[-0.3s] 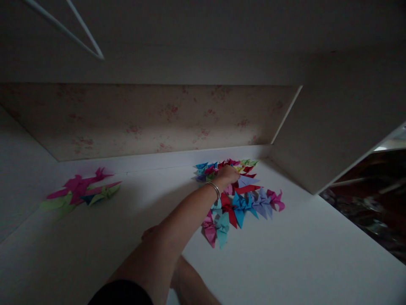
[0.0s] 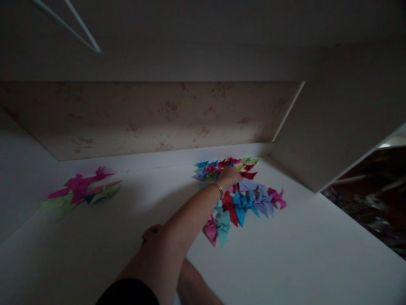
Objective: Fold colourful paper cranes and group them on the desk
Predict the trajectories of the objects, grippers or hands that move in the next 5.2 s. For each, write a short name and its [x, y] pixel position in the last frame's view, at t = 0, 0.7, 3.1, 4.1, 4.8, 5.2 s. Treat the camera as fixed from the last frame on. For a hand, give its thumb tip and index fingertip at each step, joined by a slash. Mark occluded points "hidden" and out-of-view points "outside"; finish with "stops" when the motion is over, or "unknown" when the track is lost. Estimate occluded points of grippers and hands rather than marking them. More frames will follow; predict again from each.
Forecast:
light green paper crane: [105, 193] [105, 193] [108, 196] [140, 236] [139, 240] [135, 243]
left hand: [241, 181]/[241, 179] [229, 174]/[232, 178] [111, 239]/[121, 237] [123, 251]/[136, 242] [119, 258]/[132, 247] [121, 253]/[128, 258]

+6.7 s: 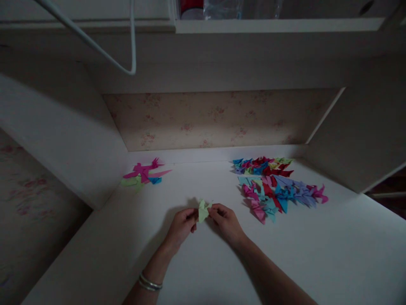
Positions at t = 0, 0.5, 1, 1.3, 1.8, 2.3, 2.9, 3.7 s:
light green paper crane: [203, 211] [214, 219] [283, 233] [301, 229] [286, 219] [280, 217] stops
right hand: [209, 209]/[208, 213] [220, 218]/[219, 224] [294, 233]/[288, 235] [309, 229]/[303, 230] [296, 219]/[292, 219] [300, 220]/[297, 215] [239, 247]/[232, 244] [217, 241]/[210, 244]

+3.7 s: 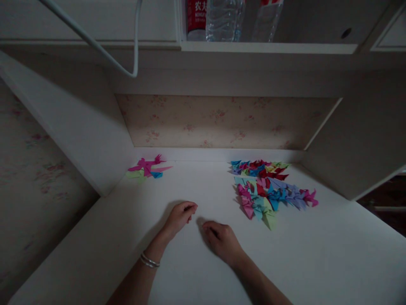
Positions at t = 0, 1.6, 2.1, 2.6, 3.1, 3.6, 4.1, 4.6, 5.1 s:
magenta paper crane: [158, 159] [158, 159] [169, 170] [182, 183] [201, 202] [206, 214] [211, 208] [209, 211] [210, 212]
left hand: [196, 207]/[198, 209] [153, 169]/[154, 173] unknown
right hand: [208, 229]/[202, 232] [206, 229]/[201, 233] [207, 221]/[202, 225] [208, 221]/[203, 224] [214, 211]/[209, 212] [211, 213]/[207, 216] [216, 209]/[212, 211] [212, 214]/[208, 207] [211, 216]/[208, 207]

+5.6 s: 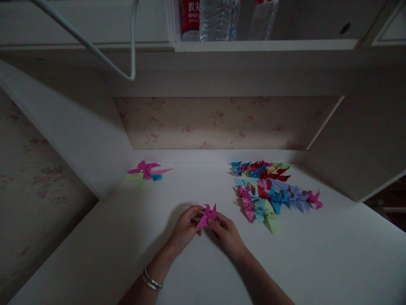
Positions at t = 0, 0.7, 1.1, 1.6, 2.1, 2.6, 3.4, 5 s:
magenta paper crane: [207, 216] [208, 215] [207, 211] [207, 210] [209, 211] [208, 211] [208, 212] [301, 225]
left hand: [208, 222]/[206, 209] [207, 220]/[206, 207] [205, 217]/[203, 204] [207, 216]/[203, 204] [205, 214]/[206, 208] [204, 213]/[205, 212] [204, 213]/[205, 213] [296, 226]/[295, 227]
right hand: [209, 219]/[205, 218] [210, 217]/[204, 215] [212, 214]/[206, 212] stops

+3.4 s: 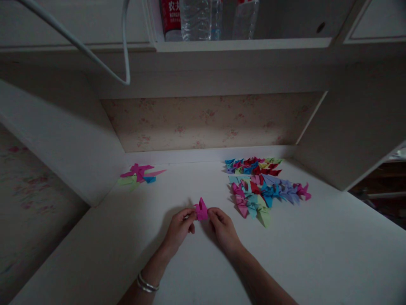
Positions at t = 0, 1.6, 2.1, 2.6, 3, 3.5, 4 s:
magenta paper crane: [201, 211] [290, 217] [287, 217] [284, 216] [282, 215] stops
left hand: [197, 212]/[200, 213] [286, 218]/[286, 219] unknown

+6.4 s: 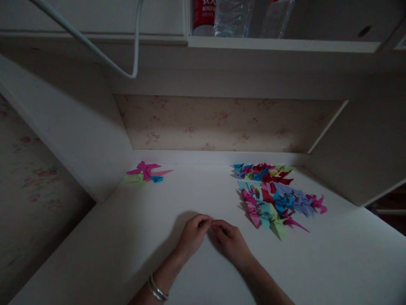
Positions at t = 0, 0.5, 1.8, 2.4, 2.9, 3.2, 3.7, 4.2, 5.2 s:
left hand: [209, 220]/[214, 222] [211, 219]/[213, 222] [210, 220]/[213, 224] [209, 221]/[213, 224] [209, 221]/[213, 225] [209, 221]/[213, 224] [210, 221]/[213, 224] [208, 218]/[210, 221] [202, 210]/[208, 209]
right hand: [215, 225]/[208, 227] [215, 226]/[208, 229] [214, 226]/[208, 229] [215, 226]/[208, 231] [214, 227]/[208, 230] [215, 226]/[208, 230] [215, 227]/[208, 230] [213, 225]/[208, 227] [171, 176]/[169, 172]

